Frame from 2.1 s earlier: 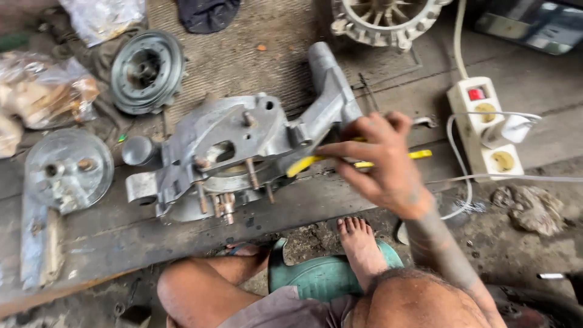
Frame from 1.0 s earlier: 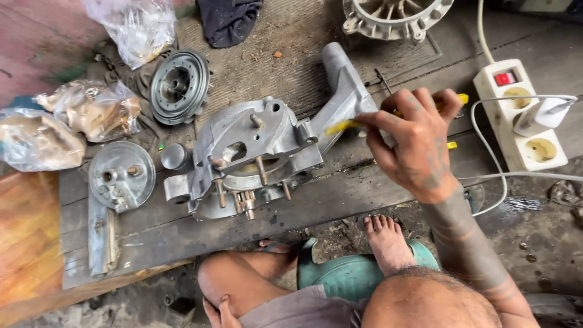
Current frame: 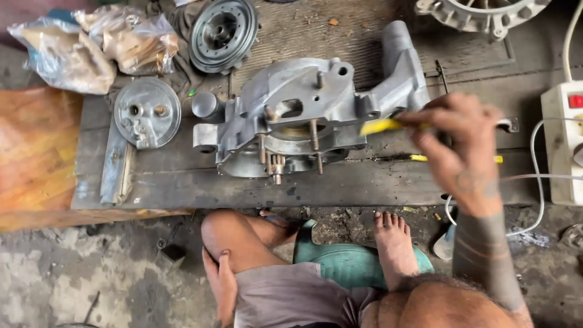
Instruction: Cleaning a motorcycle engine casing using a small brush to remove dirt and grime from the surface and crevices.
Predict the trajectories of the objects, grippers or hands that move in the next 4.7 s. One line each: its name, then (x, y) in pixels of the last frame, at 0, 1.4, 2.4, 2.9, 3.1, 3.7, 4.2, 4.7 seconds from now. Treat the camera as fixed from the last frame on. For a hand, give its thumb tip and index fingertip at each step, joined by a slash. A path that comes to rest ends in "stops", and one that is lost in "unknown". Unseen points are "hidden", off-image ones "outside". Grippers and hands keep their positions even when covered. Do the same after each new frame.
small yellow cleaning brush: (424, 121) (459, 103) (424, 132) (405, 141) (404, 146) (466, 111) (443, 107) (422, 128)
left hand: (224, 256)/(208, 248) (223, 254)/(206, 247) (226, 253)/(210, 244) (223, 255)/(207, 247) (223, 254)/(206, 246) (225, 254)/(207, 247) (220, 260)/(203, 253) (238, 215)/(190, 192)
right hand: (403, 132)/(396, 121) (404, 112)/(400, 101) (403, 133)/(397, 117) (388, 145)/(378, 129) (395, 145)/(385, 134) (407, 116)/(397, 113) (404, 112)/(398, 105) (401, 132)/(394, 122)

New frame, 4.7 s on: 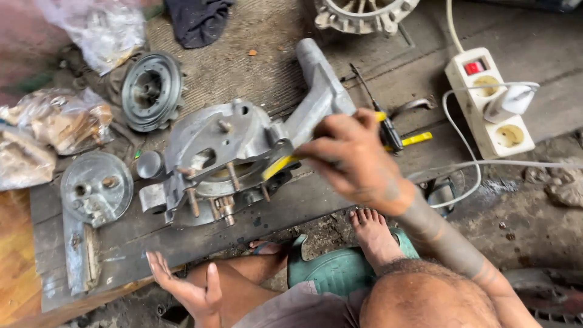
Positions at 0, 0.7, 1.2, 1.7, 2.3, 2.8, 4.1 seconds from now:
small yellow cleaning brush: (324, 144) (320, 145) (359, 123) (324, 145) (327, 131) (317, 154) (312, 136)
silver aluminium engine casing: (225, 157) (226, 155) (236, 153) (235, 153) (228, 157) (229, 157) (233, 154)
left hand: (209, 266)/(153, 261) (208, 214)/(171, 212) (210, 217)/(181, 216) (210, 215)/(180, 215) (207, 217)/(174, 216) (206, 218)/(171, 216) (209, 215)/(178, 215)
right hand: (310, 152)/(300, 147) (305, 155)/(295, 148) (314, 139)/(306, 130) (313, 151)/(302, 146) (310, 134)/(307, 137) (298, 158)/(300, 160) (300, 142)/(298, 142)

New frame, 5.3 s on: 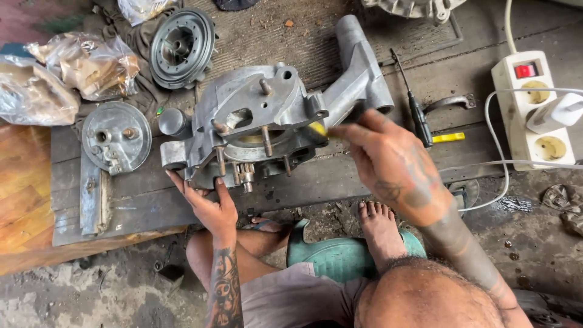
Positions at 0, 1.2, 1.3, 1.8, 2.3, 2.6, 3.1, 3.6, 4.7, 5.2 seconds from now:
small yellow cleaning brush: (363, 139) (328, 150) (308, 159) (336, 155) (325, 145) (328, 148) (312, 159) (372, 153) (428, 70) (405, 92)
silver aluminium engine casing: (258, 122) (265, 119) (270, 111) (278, 115) (269, 120) (272, 120) (271, 118) (274, 120) (296, 113) (304, 152)
left hand: (219, 182)/(187, 175) (219, 179)/(192, 173) (218, 177)/(192, 171) (223, 180)/(199, 173) (223, 184)/(201, 176) (224, 183)/(202, 175) (225, 182)/(203, 173) (230, 182)/(206, 175) (237, 173)/(208, 167) (241, 178)/(213, 174)
right hand: (348, 144)/(329, 131) (310, 156)/(296, 151) (292, 165)/(285, 164) (308, 166)/(290, 159) (306, 151)/(293, 151) (308, 154)/(298, 155) (294, 162)/(287, 157) (346, 150)/(334, 144) (433, 96)/(422, 89) unknown

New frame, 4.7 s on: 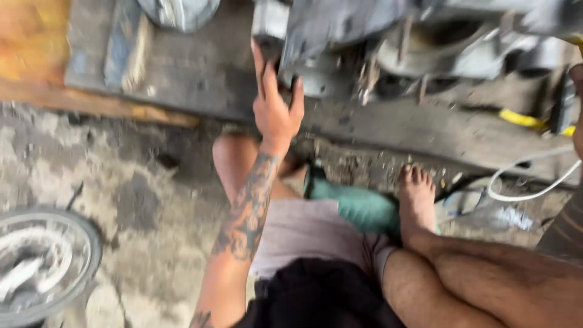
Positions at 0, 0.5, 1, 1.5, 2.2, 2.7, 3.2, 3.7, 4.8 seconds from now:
small yellow cleaning brush: (574, 41) (544, 55) (512, 70) outside (569, 54) (530, 57) (542, 49) (545, 47) (580, 32)
silver aluminium engine casing: (410, 32) (391, 85) (401, 60) (392, 24) (377, 27) (374, 27) (377, 26) (374, 27) (368, 28)
left hand: (300, 83)/(275, 60) (300, 91)/(275, 73) (299, 89)/(277, 69) (295, 82)/(272, 62) (288, 79)/(266, 59) (287, 79)/(266, 59) (287, 81)/(267, 61) (285, 81)/(265, 60) (287, 85)/(263, 65)

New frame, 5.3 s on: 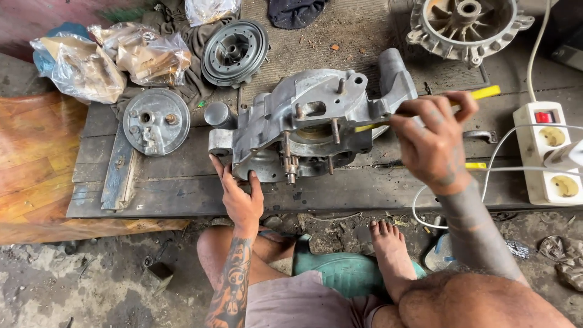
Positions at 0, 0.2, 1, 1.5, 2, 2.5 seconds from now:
small yellow cleaning brush: (428, 108) (452, 92) (438, 110) (415, 118) (434, 112) (445, 106)
right hand: (392, 112)/(386, 120) (405, 102)/(399, 107) (399, 115)/(389, 117) (394, 120)/(384, 120) (400, 118)/(391, 118) (405, 115)/(398, 111)

